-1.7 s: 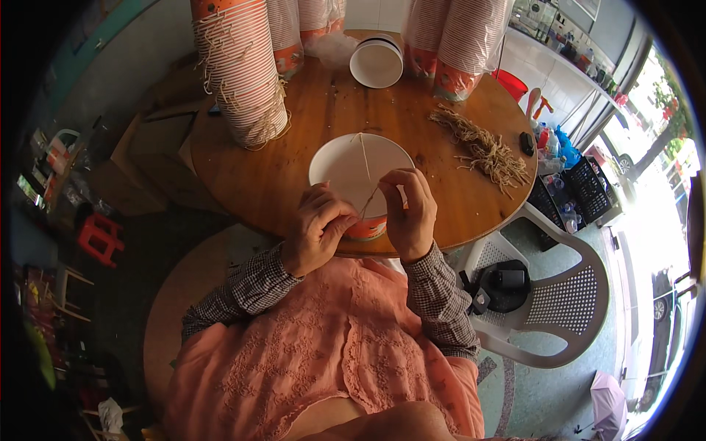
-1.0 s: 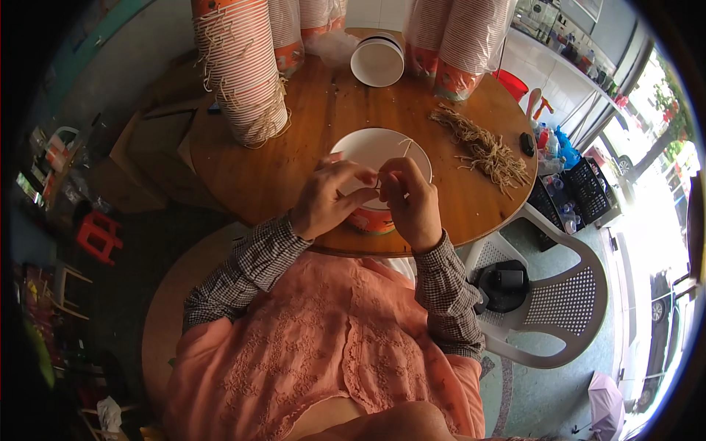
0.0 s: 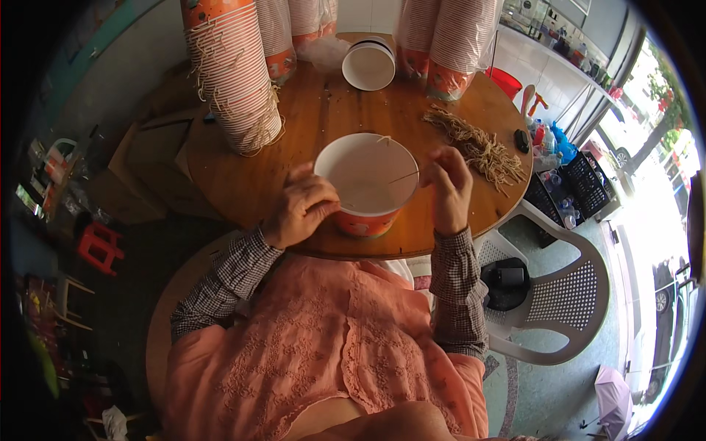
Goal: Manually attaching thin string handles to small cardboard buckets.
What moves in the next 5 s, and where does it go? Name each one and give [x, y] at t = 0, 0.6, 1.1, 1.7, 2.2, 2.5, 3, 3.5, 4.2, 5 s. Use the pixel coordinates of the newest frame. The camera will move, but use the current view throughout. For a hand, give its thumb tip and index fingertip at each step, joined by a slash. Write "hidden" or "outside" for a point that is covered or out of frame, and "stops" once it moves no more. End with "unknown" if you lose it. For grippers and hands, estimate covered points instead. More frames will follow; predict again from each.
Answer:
orange cardboard bucket: [366, 183] [366, 173] [365, 172] outside outside outside outside outside stops
thin tan string: [406, 175] [383, 198] [383, 201] hidden hidden hidden hidden hidden hidden hidden
thin tan string: hidden hidden hidden hidden hidden hidden hidden [454, 145] [413, 130] [402, 131]
left hand: [338, 203]/[332, 199] [328, 188]/[330, 182] [337, 195]/[340, 188] outside outside [183, 26]/[182, 35] [193, 22]/[178, 16] [371, 137]/[376, 127] [366, 131]/[374, 138] [362, 124]/[365, 141]
right hand: [433, 162]/[434, 156] [406, 213]/[403, 193] [397, 223]/[395, 204] [407, 218]/[404, 207] [403, 219]/[402, 211] [404, 220]/[402, 211] [415, 206]/[414, 201] [445, 145]/[447, 149] [386, 126]/[385, 127] [379, 144]/[378, 143]

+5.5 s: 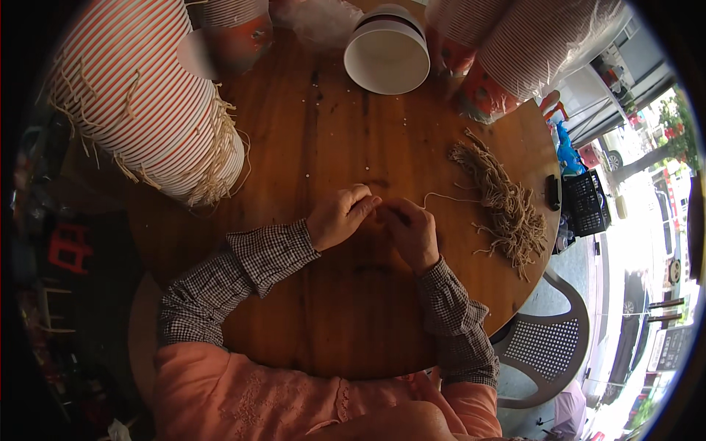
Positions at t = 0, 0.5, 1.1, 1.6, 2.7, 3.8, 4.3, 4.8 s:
orange cardboard bucket: [386, 58] [386, 58] [386, 57] [380, 66] [361, 88] [388, 154] stops
thin tan string: [426, 196] [445, 197] [432, 84] [425, 91] [426, 172] [433, 217] stops
left hand: [380, 199]/[368, 209] [376, 177]/[378, 171] [343, 68]/[329, 51] [340, 72]/[330, 68] [368, 149]/[362, 106] [367, 208]/[371, 183] [367, 208]/[372, 180] [370, 212]/[376, 198]
right hand: [384, 212]/[382, 209] [397, 183]/[397, 181] [435, 79]/[431, 76] [428, 87]/[424, 90] [390, 155]/[386, 154] [384, 216]/[381, 217] [388, 211]/[383, 216] [383, 210]/[379, 210]

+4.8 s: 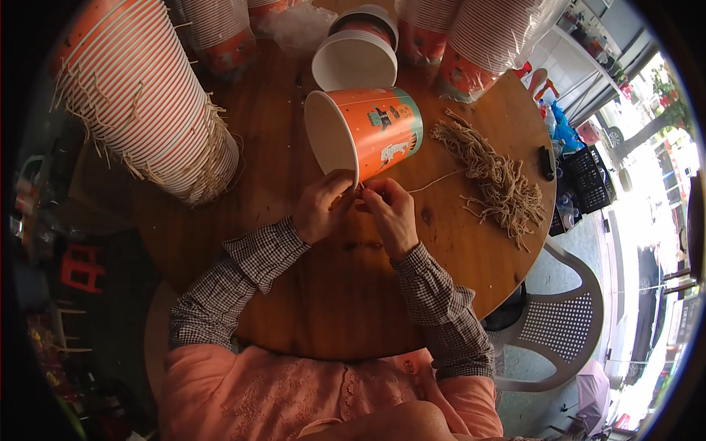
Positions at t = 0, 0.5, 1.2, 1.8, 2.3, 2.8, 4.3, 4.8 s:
orange cardboard bucket: [362, 133] [341, 126] [328, 118] [336, 116] [329, 102] [336, 110] [357, 111] [378, 122]
thin tan string: [417, 190] [414, 189] [414, 180] [430, 180] [369, 165] [386, 174] [387, 182] [389, 190]
left hand: [356, 192]/[360, 178] [352, 180]/[353, 174] [378, 180]/[379, 174] [371, 168]/[389, 156] [361, 148]/[364, 141] [379, 176]/[382, 169] [382, 163]/[388, 167] [390, 183]/[395, 179]
right hand: [369, 189]/[366, 190] [360, 191]/[362, 178] [369, 185]/[371, 165] [393, 175]/[390, 165] [351, 194]/[349, 186] [393, 170]/[393, 162] [390, 177]/[389, 170] [393, 173]/[393, 168]

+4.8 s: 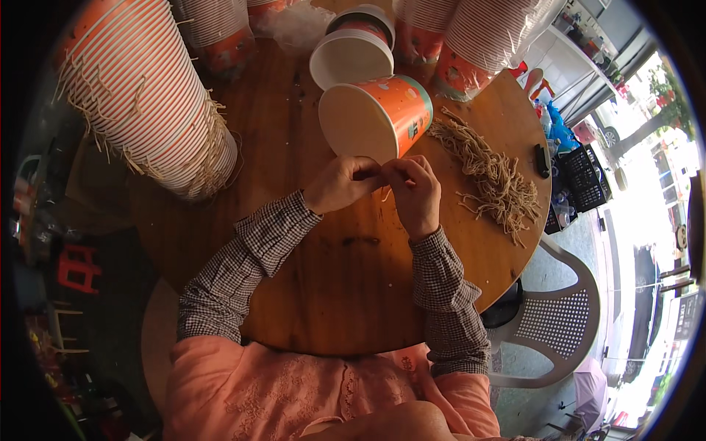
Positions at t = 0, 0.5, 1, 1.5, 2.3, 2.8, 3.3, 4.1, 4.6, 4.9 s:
orange cardboard bucket: [375, 119] [374, 113] [374, 112] [374, 113] [379, 117] [373, 112] [379, 121] [379, 121] [379, 121] [393, 134]
thin tan string: [386, 185] [379, 186] [378, 186] [382, 175] [384, 182] [376, 176] [365, 182] [360, 185] [364, 193] [353, 204]
left hand: [387, 179]/[392, 175] [381, 166]/[385, 174] [378, 165]/[379, 162] [376, 167]/[380, 168] [375, 162]/[381, 164] [367, 155]/[369, 152] [358, 155]/[358, 161] [341, 155]/[345, 177] [361, 186]/[364, 198] [376, 174]/[379, 187]
right hand: [390, 169]/[390, 164] [385, 173]/[387, 164] [383, 176]/[387, 173] [385, 173]/[390, 170] [389, 170]/[392, 166] [383, 175]/[381, 182] [368, 184]/[369, 190] [353, 199]/[356, 202] [346, 215]/[352, 214] [332, 239]/[339, 238]

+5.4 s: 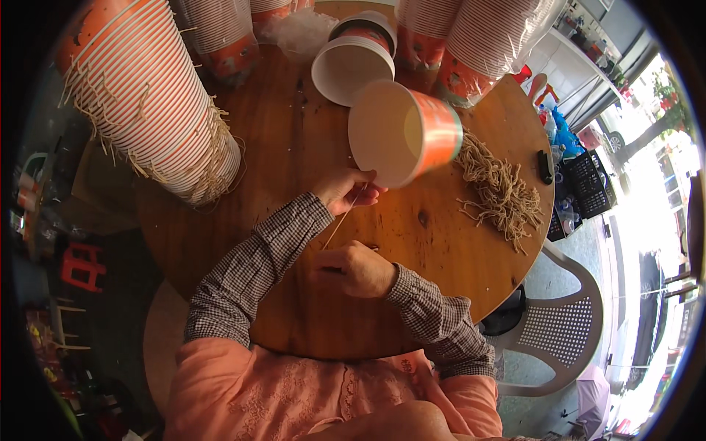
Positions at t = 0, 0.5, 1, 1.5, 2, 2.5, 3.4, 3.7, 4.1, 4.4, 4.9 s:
orange cardboard bucket: [403, 133] [348, 137] [349, 136] [349, 136] [349, 136] [349, 136] [349, 136] [349, 136] [484, 172] [476, 139] [350, 263]
thin tan string: [341, 222] [393, 175] [377, 165] [386, 176] [346, 198] [352, 216] [424, 220] [432, 223] [447, 228] [422, 170] [418, 180]
left hand: [375, 168]/[379, 177] [308, 125]/[306, 107] [370, 218]/[380, 221] [350, 206]/[353, 218] [338, 202]/[339, 217] [336, 202]/[339, 223] [341, 215]/[336, 216] [347, 218]/[344, 216] [428, 189]/[454, 181] [408, 141]/[400, 140] [307, 248]/[311, 237]
right hand: [322, 277]/[321, 273] [406, 185]/[394, 189] [401, 176]/[389, 180] [395, 183]/[388, 186] [350, 221]/[350, 209] [349, 225]/[348, 215] [350, 220]/[351, 220] [363, 220]/[364, 216] [379, 222]/[378, 218] [389, 208]/[389, 205] [487, 214]/[480, 207]

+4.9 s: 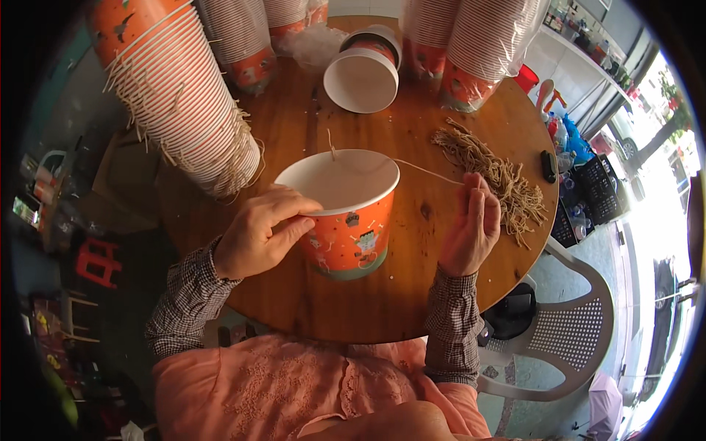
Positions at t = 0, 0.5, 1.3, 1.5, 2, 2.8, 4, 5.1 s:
orange cardboard bucket: [341, 209] [302, 300] [325, 370] [325, 363] [352, 338] [344, 332] [345, 322] [352, 319]
thin tan string: [414, 166] [309, 211] [320, 276] [320, 277] [371, 294] [346, 289] [357, 298] [355, 315]
left hand: [313, 220]/[316, 208] [332, 302]/[329, 289] [352, 354]/[355, 338] [349, 352]/[354, 338] [347, 337]/[349, 330] [351, 320]/[352, 312] [359, 330]/[358, 321] [347, 325]/[350, 316]
right hand: [479, 195]/[472, 190] [362, 301]/[368, 296] [371, 348]/[376, 346] [371, 344]/[377, 343] [389, 314]/[392, 311] [368, 319]/[368, 314] [378, 331]/[381, 321] [401, 323]/[405, 322]

